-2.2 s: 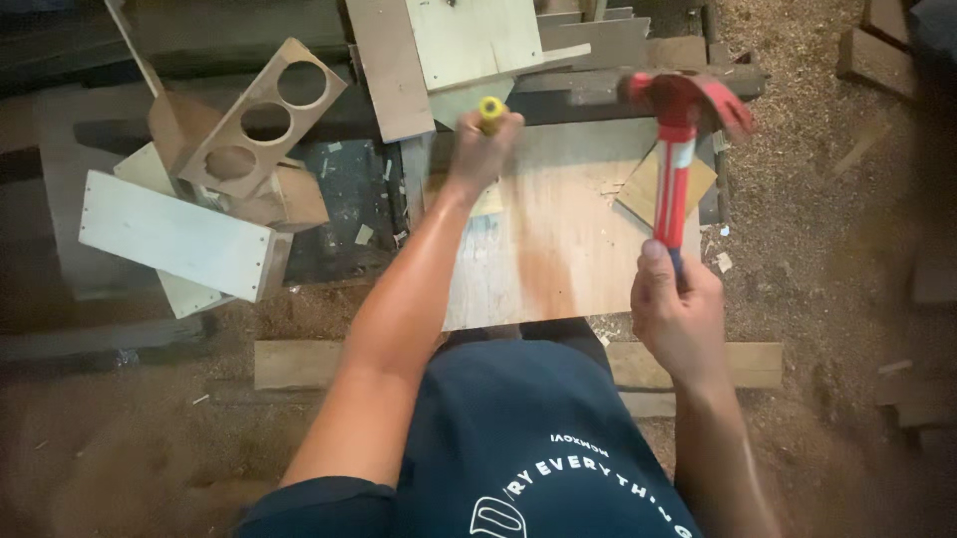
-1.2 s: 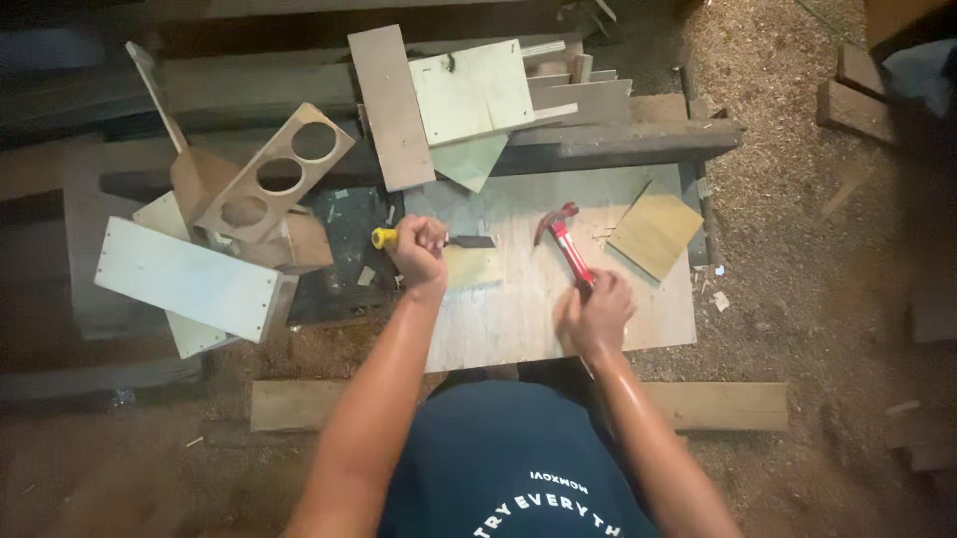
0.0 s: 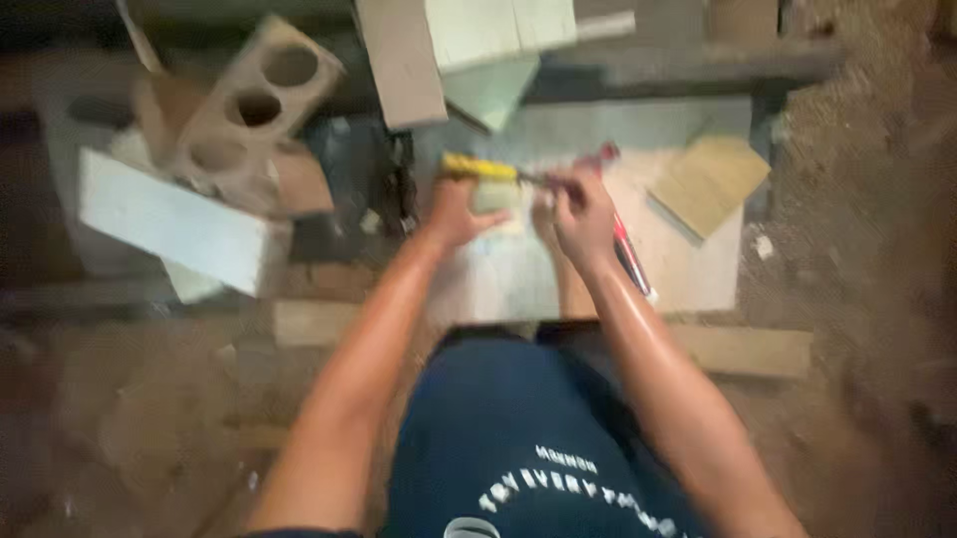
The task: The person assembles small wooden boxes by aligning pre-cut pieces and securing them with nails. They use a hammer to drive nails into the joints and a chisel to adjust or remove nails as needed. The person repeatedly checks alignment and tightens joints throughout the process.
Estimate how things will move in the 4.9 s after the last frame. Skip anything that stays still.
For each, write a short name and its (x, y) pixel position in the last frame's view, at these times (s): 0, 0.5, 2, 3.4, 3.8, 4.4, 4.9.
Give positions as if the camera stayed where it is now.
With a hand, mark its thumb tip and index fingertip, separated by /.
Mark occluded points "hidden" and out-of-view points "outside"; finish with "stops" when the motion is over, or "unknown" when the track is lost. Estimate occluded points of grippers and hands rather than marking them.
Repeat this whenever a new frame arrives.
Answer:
yellow-handled chisel: (513, 173) (526, 184) (526, 184) (526, 184) (529, 194) (592, 185) (609, 199)
small square plywood piece: (495, 208) (510, 239) (530, 234) (493, 273) (466, 256) (481, 232) (505, 201)
left hand: (514, 225)/(490, 187) (512, 264)/(503, 201) (526, 264)/(524, 205) (493, 266)/(521, 260) (475, 238)/(457, 223) (496, 257)/(493, 184) (519, 225)/(510, 166)
right hand: (562, 203)/(558, 194) (540, 213)/(533, 218) (554, 202)/(544, 218) (538, 236)/(531, 250) (520, 217)/(520, 198) (584, 199)/(588, 182) (605, 198)/(608, 187)

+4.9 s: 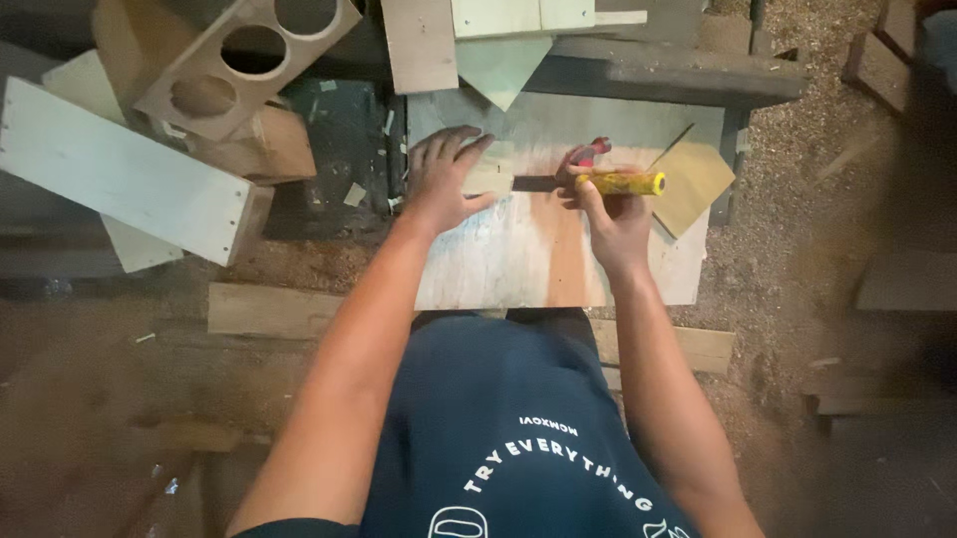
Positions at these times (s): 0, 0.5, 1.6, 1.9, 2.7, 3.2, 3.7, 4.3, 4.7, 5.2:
yellow-handled chisel: (588, 182) (595, 174) (578, 178) (573, 175) (574, 172) (563, 175) (566, 152) (567, 155) (556, 154) (551, 152)
left hand: (491, 202)/(488, 137) (494, 202)/(488, 138) (495, 203)/(493, 139) (494, 204)/(491, 140) (496, 199)/(498, 134) (505, 190)/(501, 133) (578, 191)/(615, 142) (603, 167)/(583, 170) (592, 164)/(564, 171) (589, 157)/(559, 167)
right hand: (585, 180)/(590, 169) (594, 142)/(590, 153) (572, 142)/(580, 182) (565, 140)/(578, 179) (564, 148)/(574, 180) (542, 152)/(557, 187) (546, 149)/(545, 159) (579, 201)/(591, 190) (596, 224)/(602, 218) (600, 224)/(602, 219)

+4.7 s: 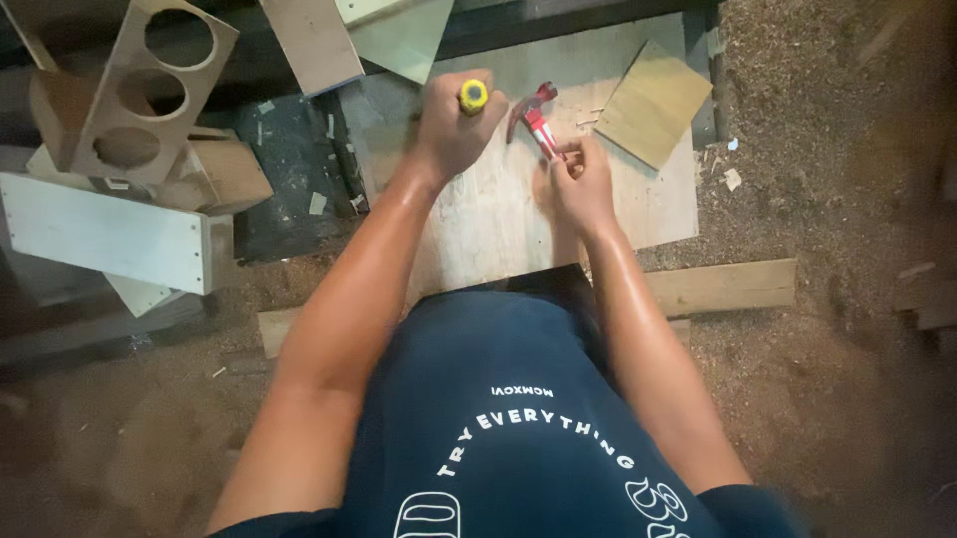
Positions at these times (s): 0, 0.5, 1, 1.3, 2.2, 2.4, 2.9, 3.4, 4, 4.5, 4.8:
red claw hammer: (556, 161) (556, 160) (556, 162) (554, 160) (522, 168) (543, 172) (530, 174) (536, 179) (602, 165) stops
yellow-handled chisel: (471, 102) (464, 101) (462, 104) (463, 108) (472, 119) (480, 122) (479, 118) (470, 116) (427, 106) (443, 111) (458, 124)
left hand: (497, 97)/(470, 114) (490, 92)/(464, 112) (491, 90)/(464, 114) (492, 96)/(468, 118) (502, 128)/(489, 125) (505, 128)/(486, 136) (505, 125)/(488, 134) (498, 119)/(483, 133) (462, 103)/(447, 130) (475, 111)/(453, 131) (487, 125)/(464, 139)
right hand: (556, 161)/(560, 152) (558, 160)/(559, 153) (559, 159)/(560, 151) (557, 159)/(560, 150) (544, 167)/(558, 174) (543, 172)/(562, 185) (544, 175)/(557, 182) (554, 175)/(569, 188) (608, 163)/(607, 204) stops

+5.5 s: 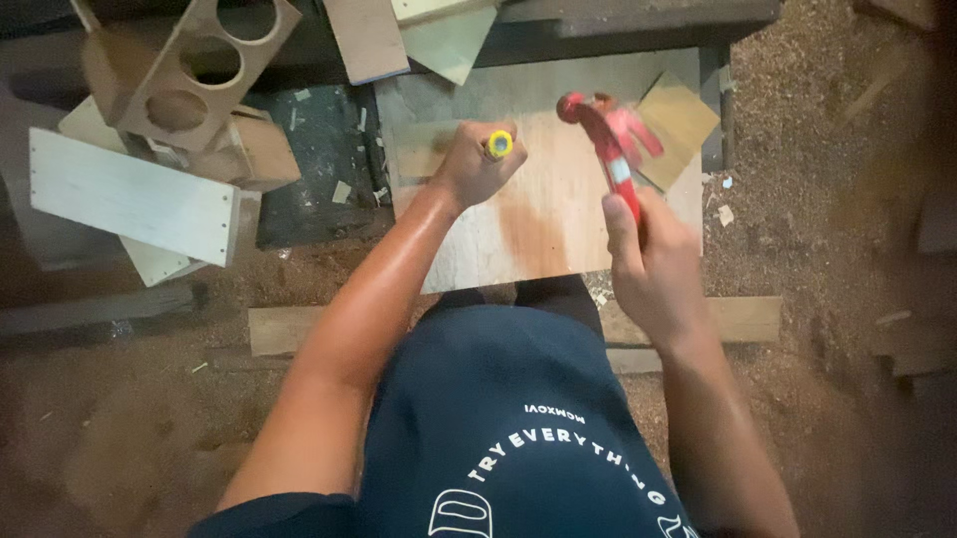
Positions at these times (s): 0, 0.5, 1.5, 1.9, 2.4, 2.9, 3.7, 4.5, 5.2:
red claw hammer: (627, 197) (636, 225) (660, 212) (656, 215) (618, 203) (573, 202) (602, 188) (669, 286) (598, 207)
yellow-handled chisel: (493, 146) (506, 146) (445, 126) (459, 135) (488, 144) (496, 149) (488, 140) (442, 174) (447, 198)
left hand: (520, 148)/(501, 159) (529, 157)/(511, 161) (480, 119)/(472, 142) (490, 130)/(477, 151) (514, 143)/(493, 156) (526, 150)/(527, 147) (508, 142)/(499, 152) (467, 192)/(436, 123) (487, 207)/(446, 153)
right hand: (618, 205)/(615, 220) (599, 233)/(608, 246) (644, 212)/(639, 256) (639, 214)/(635, 257) (603, 202)/(612, 229) (558, 206)/(577, 215) (581, 191)/(594, 208) (648, 280)/(644, 294) (590, 211)/(595, 216)

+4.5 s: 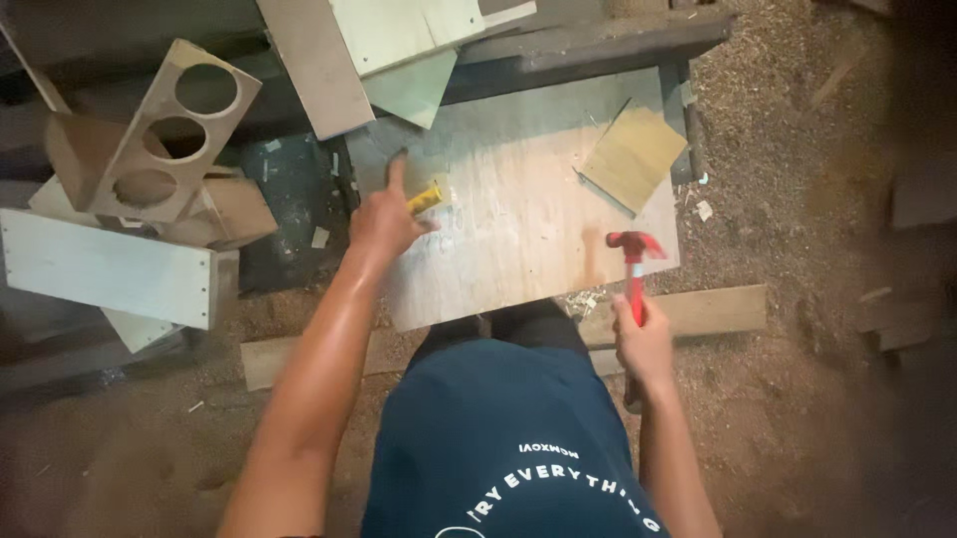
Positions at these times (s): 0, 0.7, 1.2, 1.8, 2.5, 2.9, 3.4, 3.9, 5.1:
red claw hammer: (637, 302) (563, 228) (580, 249) (622, 253) (670, 211) (719, 120) (728, 64) (765, 44) (740, 51)
yellow-handled chisel: (410, 206) (418, 230) (437, 223) (473, 157) stops
small square plywood piece: (435, 202) (438, 208) (480, 201) (577, 165) (647, 46) (651, 40) (654, 34) stops
left hand: (433, 224)/(398, 159) (453, 236)/(409, 187) (502, 229)/(456, 198) (579, 198)/(571, 128) (661, 75)/(628, 15) (663, 44)/(622, 24) (658, 29)/(636, 6) (659, 33)/(636, 14) (654, 31)/outside
right hand: (616, 297)/(614, 311) (554, 233)/(562, 237) (572, 257)/(571, 262) (613, 257)/(608, 249) (664, 214)/(654, 220) (709, 125)/(696, 133) (722, 64)/(712, 89) (750, 45)/(740, 62) (737, 50)/(734, 60)

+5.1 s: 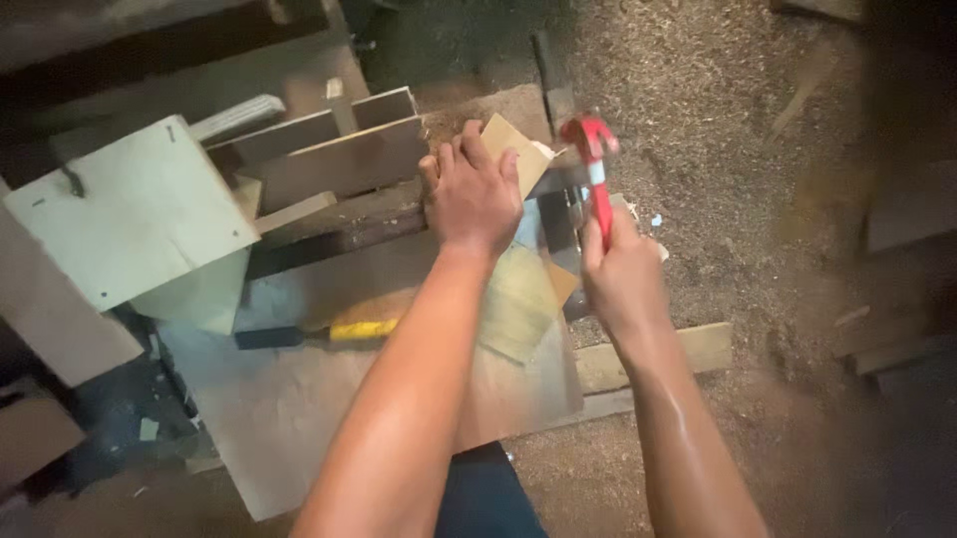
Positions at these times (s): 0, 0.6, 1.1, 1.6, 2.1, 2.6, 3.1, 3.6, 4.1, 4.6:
red claw hammer: (601, 203) (611, 196) (657, 292) (639, 279) (603, 223) (639, 210) (619, 208) (655, 207) (624, 209) (646, 197)
small square plywood piece: (513, 155) (507, 154) (550, 156) (537, 188) (538, 172) (531, 188) (538, 181) (533, 180) stops
left hand: (511, 155)/(473, 120) (511, 152)/(473, 122) (529, 166)/(534, 158) (550, 177)/(518, 128) (539, 157)/(516, 150) (530, 166)/(506, 153) stops
right hand: (594, 210)/(599, 208) (605, 208)/(605, 214) (635, 284)/(621, 299) (624, 285)/(614, 296) (604, 228)/(592, 256) (625, 207)/(606, 241) (627, 193)/(605, 245) (647, 204)/(619, 250) (628, 190)/(610, 241) (648, 180)/(624, 229)

